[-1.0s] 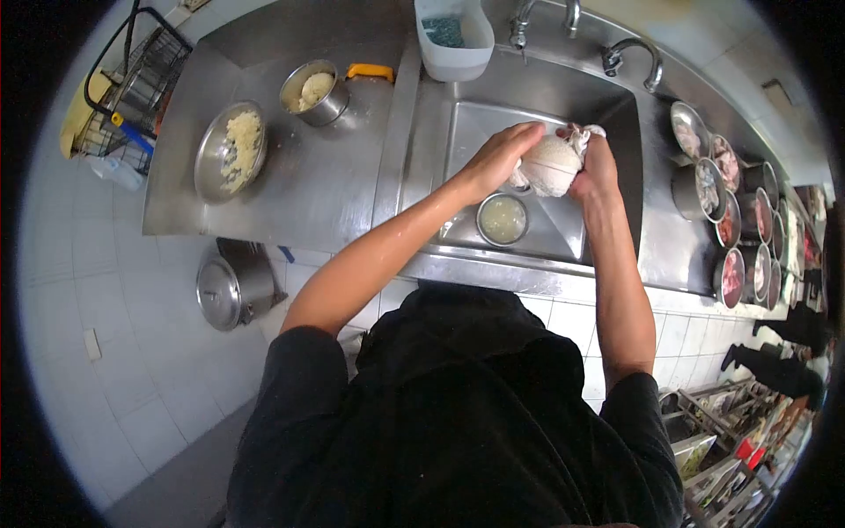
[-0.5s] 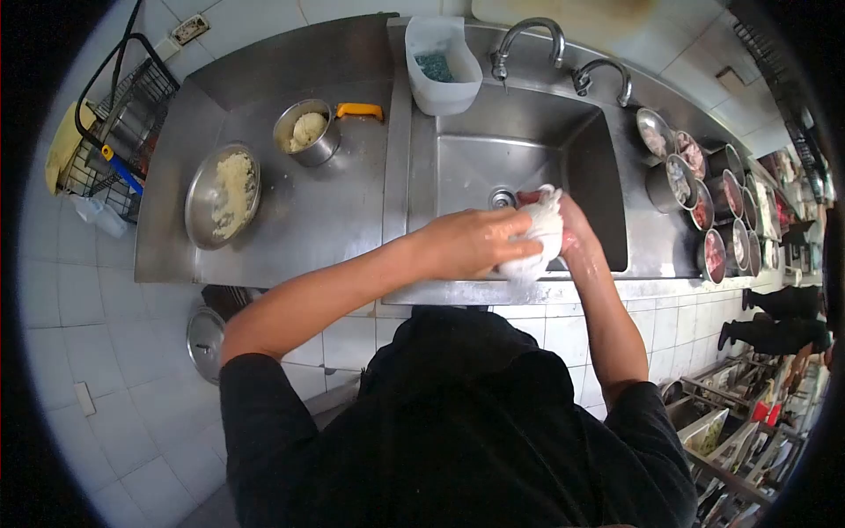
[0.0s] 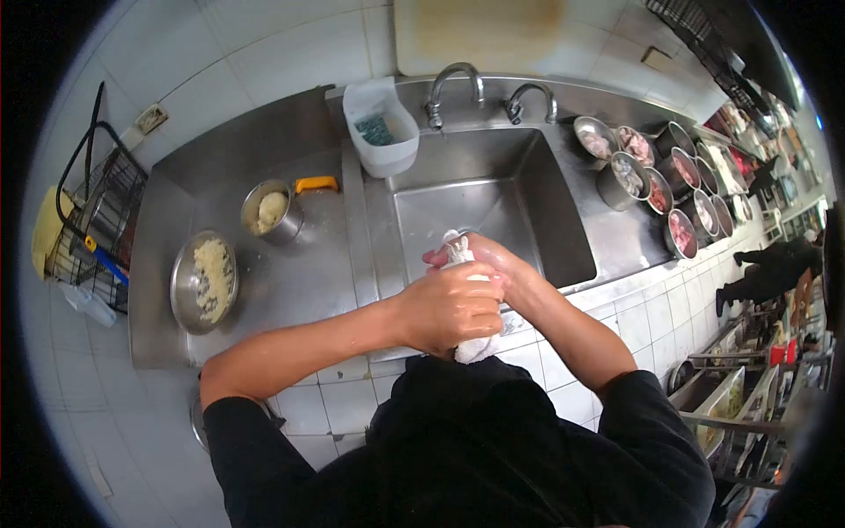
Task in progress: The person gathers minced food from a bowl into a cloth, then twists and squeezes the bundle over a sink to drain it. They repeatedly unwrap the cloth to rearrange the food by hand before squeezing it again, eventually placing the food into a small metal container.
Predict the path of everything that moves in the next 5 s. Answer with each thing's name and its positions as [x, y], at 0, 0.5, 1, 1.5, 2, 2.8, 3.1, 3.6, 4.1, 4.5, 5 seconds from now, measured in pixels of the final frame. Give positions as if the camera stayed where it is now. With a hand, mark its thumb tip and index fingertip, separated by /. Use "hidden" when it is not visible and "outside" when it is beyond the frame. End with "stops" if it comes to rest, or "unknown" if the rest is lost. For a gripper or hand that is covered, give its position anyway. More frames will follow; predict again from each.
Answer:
white cloth bundle of minced food: [469, 297] [478, 152] [493, 195] [503, 218] [480, 227] [494, 227] [486, 239] [486, 262] [510, 260] [516, 245] [556, 180]
left hand: [476, 332]/[485, 326] [421, 121]/[421, 123] [485, 174]/[493, 164] [503, 196]/[504, 208] [492, 206]/[489, 218] [451, 220]/[451, 202] [446, 243]/[464, 243] [448, 261]/[449, 252] [495, 286]/[527, 290] [527, 297]/[522, 292] [583, 203]/[581, 190]
right hand: [440, 251]/[433, 257] [525, 122]/[519, 114] [508, 229]/[511, 215] [497, 274]/[499, 260] [474, 274]/[473, 266] [513, 192]/[496, 191] [504, 204]/[486, 203] [506, 232]/[487, 230] [508, 234]/[494, 238] [500, 222]/[492, 232] [548, 149]/[531, 150]

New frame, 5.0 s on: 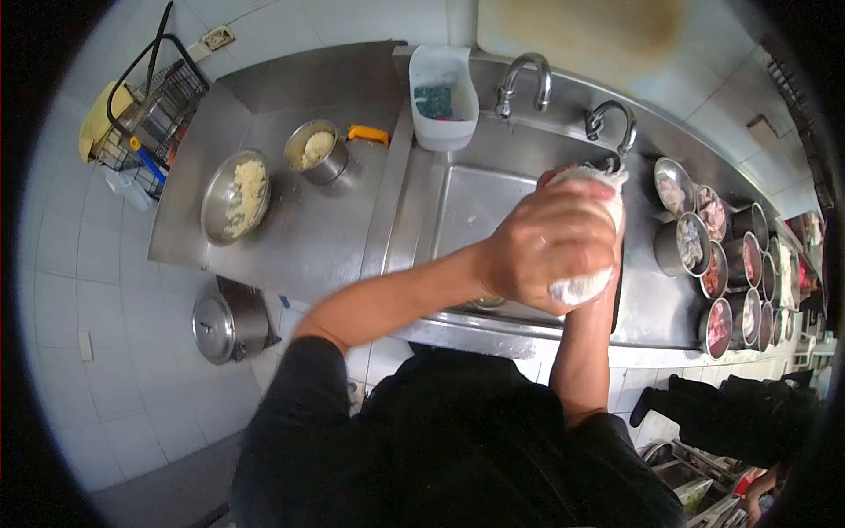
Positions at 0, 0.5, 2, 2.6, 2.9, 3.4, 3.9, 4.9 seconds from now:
white cloth bundle of minced food: [588, 231] [565, 177] [518, 264] [504, 271] [478, 248] [375, 243] [357, 202] [358, 218]
small metal container of minced food: [317, 150] [317, 150] [317, 150] [317, 150] [317, 150] [317, 150] [317, 150] [297, 217]
left hand: [600, 278]/[600, 265] [511, 112]/[517, 132] [539, 249]/[530, 253] [523, 264]/[513, 266] [487, 218]/[487, 218] [343, 192]/[363, 185] [272, 153]/[307, 158] [301, 252]/[300, 241]
right hand: [602, 186]/[578, 181] [624, 165]/[631, 164] [491, 322]/[498, 311] [483, 323]/[486, 312] [497, 249]/[496, 246] [417, 229]/[401, 221] [385, 205]/[357, 187] [377, 216]/[377, 199]

